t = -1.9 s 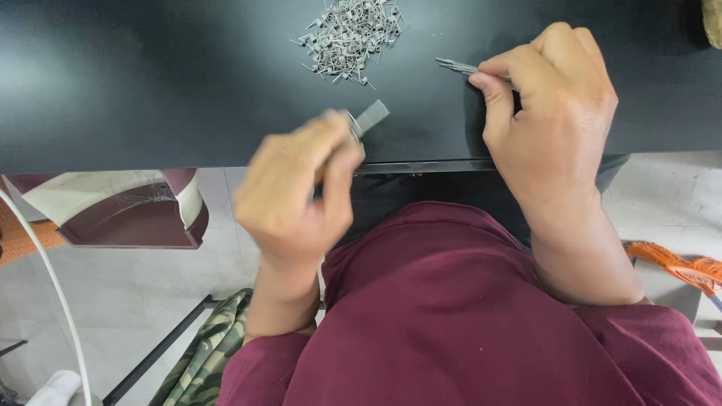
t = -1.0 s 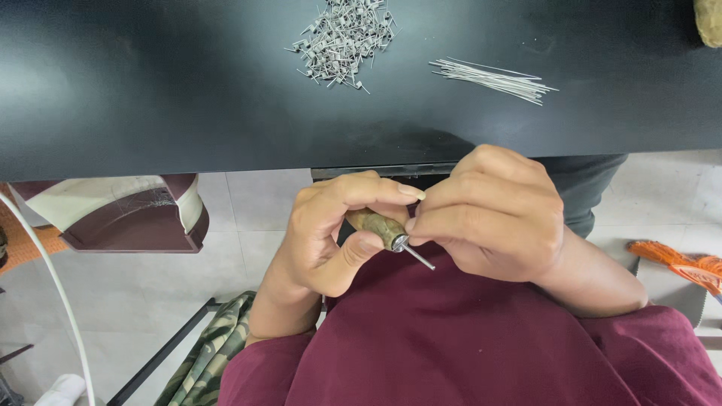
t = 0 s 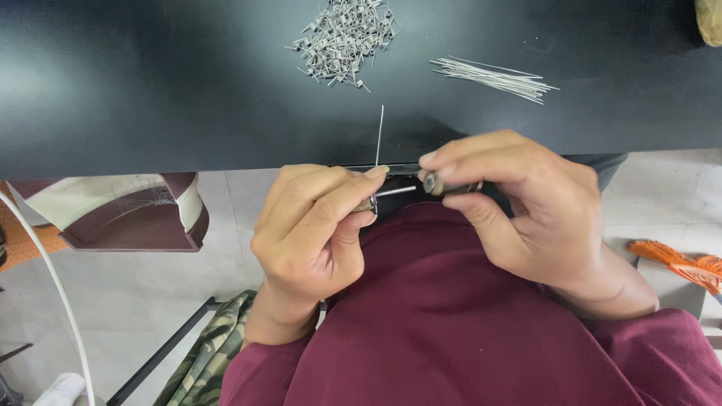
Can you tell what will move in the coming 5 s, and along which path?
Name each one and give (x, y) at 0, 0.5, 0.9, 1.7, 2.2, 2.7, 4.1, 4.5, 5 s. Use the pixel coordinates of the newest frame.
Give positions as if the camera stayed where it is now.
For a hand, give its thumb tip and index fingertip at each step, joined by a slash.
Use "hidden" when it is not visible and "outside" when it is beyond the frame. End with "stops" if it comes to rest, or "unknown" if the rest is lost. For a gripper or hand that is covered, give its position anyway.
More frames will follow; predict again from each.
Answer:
wooden-handled tool with metal rod: (363, 204) (387, 213) (378, 209) hidden hidden hidden (303, 146) (360, 204) (405, 275)
black cylindrical winding tool: (449, 184) (419, 206) (417, 201) (418, 186) (419, 187) (418, 181) hidden hidden hidden
thin metal wire: (379, 147) (414, 238) (385, 169) (396, 207) (400, 206) (399, 196) hidden hidden hidden
left hand: (360, 198)/(380, 177) (386, 219)/(403, 190) (378, 199)/(365, 221) (368, 182)/(397, 174) (369, 183)/(402, 174) (369, 184)/(402, 171) (316, 142)/(309, 101) (354, 212)/(377, 167) (407, 283)/(438, 231)
right hand: (444, 188)/(446, 176) (433, 218)/(426, 210) (427, 214)/(420, 183) (427, 195)/(413, 167) (440, 194)/(433, 192) (440, 173)/(453, 204) (473, 56)/(489, 86) (480, 78)/(481, 94) (435, 262)/(431, 275)

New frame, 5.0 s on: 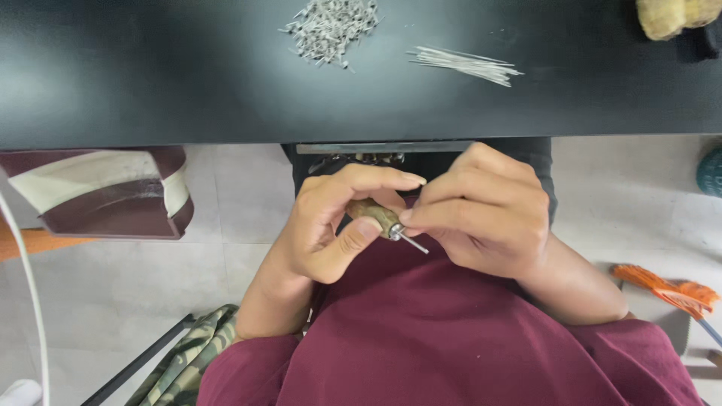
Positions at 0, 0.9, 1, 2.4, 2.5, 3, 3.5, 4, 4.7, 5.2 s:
wooden-handled tool with metal rod: (378, 219) (375, 243) (377, 244) (372, 165) hidden hidden hidden hidden (372, 153) (300, 80)
black cylindrical winding tool: hidden hidden hidden (405, 157) (410, 157) (408, 148) (411, 150) (411, 148) (409, 135) hidden
thin metal wire: hidden hidden hidden (377, 129) (379, 134) (391, 162) (393, 160) (390, 154) (387, 148) hidden
left hand: (379, 221)/(412, 181) (381, 261)/(399, 221) (374, 251)/(399, 223) (364, 162)/(361, 174) (372, 158)/(387, 155) (363, 145)/(384, 137) (358, 140)/(394, 132) (358, 140)/(393, 132) (358, 157)/(368, 145) (314, 85)/(296, 77)
right hand: (408, 208)/(404, 223) (415, 235)/(406, 237) (412, 222)/(414, 225) (410, 164)/(409, 145) (425, 159)/(438, 165) (422, 141)/(450, 163) (426, 132)/(457, 164) (425, 125)/(449, 168) (402, 132)/(389, 133) (442, 71)/(468, 36)

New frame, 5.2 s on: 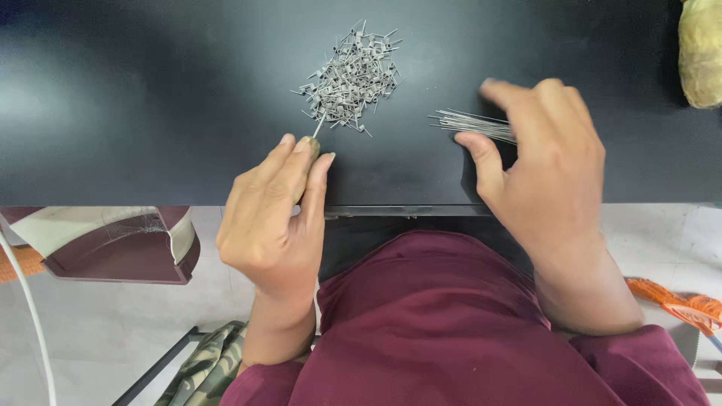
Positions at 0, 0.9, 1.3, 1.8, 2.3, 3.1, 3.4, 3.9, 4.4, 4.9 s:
wooden-handled tool with metal rod: (309, 147) (392, 256) (388, 256) (379, 231) (384, 241) (389, 234) (391, 231) (392, 228) stops
black cylindrical winding tool: hidden hidden hidden (452, 207) (431, 236) (435, 228) (428, 225) (429, 221) (432, 224) (436, 215)
thin metal wire: hidden hidden (405, 275) (399, 180) (409, 206) (416, 257) (398, 201) (401, 203) (407, 213) (410, 219)
left hand: (324, 148)/(305, 147) (390, 267)/(420, 227) (392, 271)/(416, 228) (374, 232)/(393, 206) (385, 240)/(402, 224) (387, 221)/(416, 219) (391, 233)/(380, 243) (389, 230)/(382, 238) (394, 233)/(384, 237) (393, 228)/(376, 255)
right hand: (460, 126)/(490, 92) (426, 248)/(419, 265) (426, 253)/(417, 261) (464, 203)/(448, 195) (430, 254)/(438, 233) (450, 241)/(445, 230) (436, 240)/(432, 211) (442, 237)/(433, 208) (447, 240)/(438, 218) (442, 225)/(439, 220)

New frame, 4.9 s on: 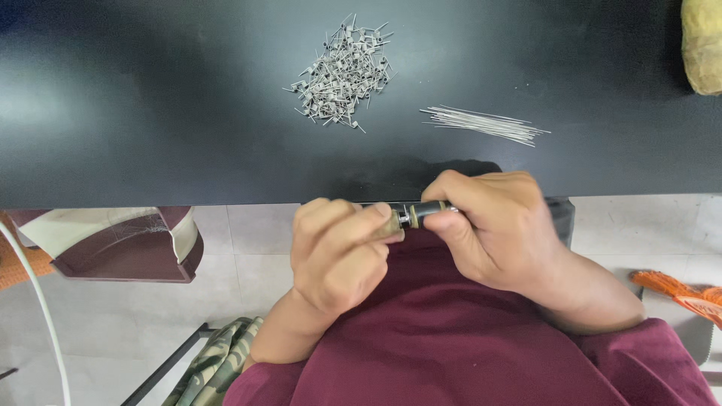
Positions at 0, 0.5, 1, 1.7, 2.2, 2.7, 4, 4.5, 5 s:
wooden-handled tool with metal rod: (388, 223) (339, 146) (339, 206) (385, 245) (381, 252) (374, 225) hidden hidden hidden
black cylindrical winding tool: (429, 211) (508, 139) hidden hidden hidden (447, 204) (417, 218) stops
thin metal wire: (404, 215) (354, 130) hidden hidden hidden hidden hidden hidden hidden
thin metal wire: hidden hidden hidden hidden (400, 272) (387, 166) (404, 250) (403, 242) (402, 233)
left hand: (387, 225)/(370, 253) (357, 154)/(334, 146) (341, 216)/(353, 179) (384, 256)/(412, 216) (384, 266)/(411, 221) (366, 224)/(387, 197) (384, 231)/(398, 210) (376, 211)/(402, 204) (372, 209)/(401, 202)
right hand: (434, 222)/(433, 216) (493, 137)/(485, 136) (475, 104)/(480, 129) (418, 243)/(418, 259) (423, 231)/(413, 260) (445, 211)/(443, 201) (449, 229)/(430, 220) (442, 213)/(434, 220) (443, 201)/(431, 215)

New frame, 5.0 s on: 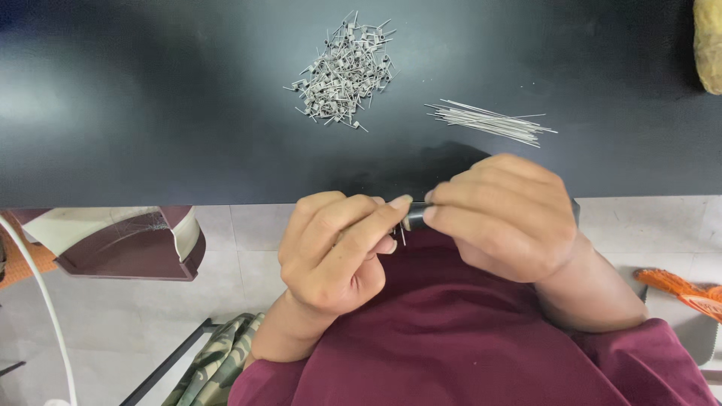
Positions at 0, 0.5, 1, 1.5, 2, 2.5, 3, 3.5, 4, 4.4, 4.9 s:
wooden-handled tool with metal rod: hidden hidden (361, 194) (313, 182) (377, 233) (382, 251) (376, 232) (384, 237) (386, 238) (389, 229) hidden
black cylindrical winding tool: (419, 215) (424, 208) (443, 174) hidden hidden hidden (477, 199) (415, 231) (425, 230) (415, 221) (419, 219)
thin metal wire: (403, 236) (403, 222) (390, 179) hidden hidden hidden hidden hidden hidden hidden hidden
thin metal wire: hidden hidden hidden hidden (414, 231) (399, 272) (390, 169) (404, 193) (396, 202) (404, 262) (407, 251)
left hand: (372, 211)/(402, 204) (378, 212)/(400, 199) (375, 201)/(355, 173) (312, 184)/(319, 153) (370, 243)/(399, 206) (384, 263)/(410, 222) (363, 229)/(387, 205) (382, 239)/(403, 215) (388, 232)/(381, 251) (378, 232)/(386, 223) (378, 226)/(396, 216)
right hand: (444, 203)/(432, 217) (418, 214)/(418, 200) (448, 169)/(416, 161) (472, 97)/(484, 126) (427, 201)/(429, 227) (422, 236)/(412, 258) (473, 199)/(444, 190) (423, 256)/(423, 237) (441, 252)/(436, 216) (452, 234)/(434, 217) (450, 228)/(435, 217)

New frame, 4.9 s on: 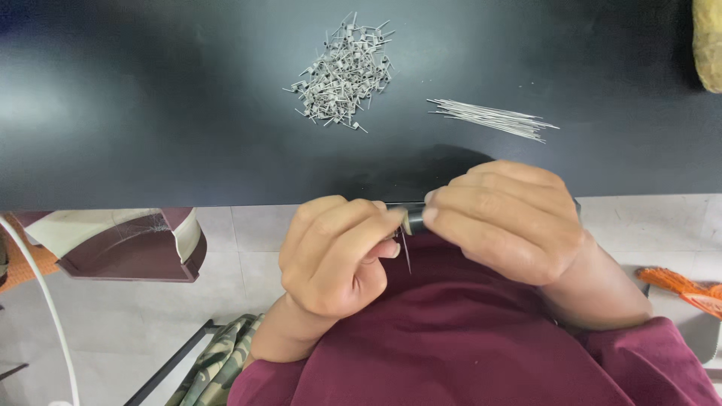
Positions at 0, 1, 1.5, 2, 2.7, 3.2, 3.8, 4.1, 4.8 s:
wooden-handled tool with metal rod: hidden hidden (364, 197) (313, 163) (375, 251) (371, 251) (371, 226) (376, 230) hidden
black cylindrical winding tool: (417, 220) (423, 206) (438, 177) hidden hidden (481, 253) (434, 211) (424, 221) (431, 229)
thin metal wire: (406, 251) (401, 220) (391, 182) hidden hidden hidden hidden hidden hidden
thin metal wire: hidden hidden hidden hidden hidden (389, 274) (387, 165) (399, 179) (411, 263)
left hand: (377, 227)/(395, 217) (374, 204)/(397, 196) (377, 207)/(354, 186) (321, 161)/(302, 145) (371, 263)/(393, 221) (370, 265)/(393, 222) (361, 222)/(385, 197) (375, 231)/(395, 206) (375, 220)/(411, 223)
right hand: (449, 228)/(434, 217) (415, 211)/(421, 198) (446, 173)/(411, 154) (472, 102)/(479, 129) (433, 221)/(405, 252) (419, 241)/(400, 255) (445, 216)/(435, 210) (427, 234)/(421, 218) (449, 234)/(475, 238)

